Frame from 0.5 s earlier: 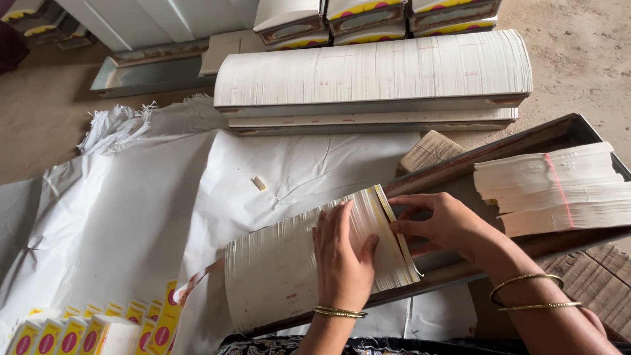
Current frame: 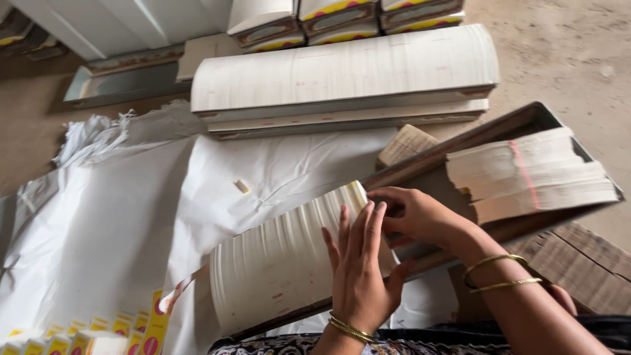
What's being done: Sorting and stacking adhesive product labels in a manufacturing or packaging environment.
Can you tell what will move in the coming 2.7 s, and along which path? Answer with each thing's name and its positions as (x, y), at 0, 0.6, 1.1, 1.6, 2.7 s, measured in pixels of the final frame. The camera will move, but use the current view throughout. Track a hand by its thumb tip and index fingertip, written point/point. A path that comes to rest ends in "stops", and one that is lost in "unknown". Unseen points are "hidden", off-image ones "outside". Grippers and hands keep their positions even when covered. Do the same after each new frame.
long row of white-edged labels: (296, 258) (295, 252) (372, 210) (363, 223) (363, 223)
bundle of yellow and pink labels: (59, 345) (59, 345) (59, 345) (59, 345) outside
left hand: (402, 260)/(374, 202) (402, 274)/(379, 215) (447, 258)/(421, 205) (153, 289)/(163, 282) (64, 348)/(84, 328)
right hand: (374, 219)/(369, 196) (446, 220)/(443, 153) unknown

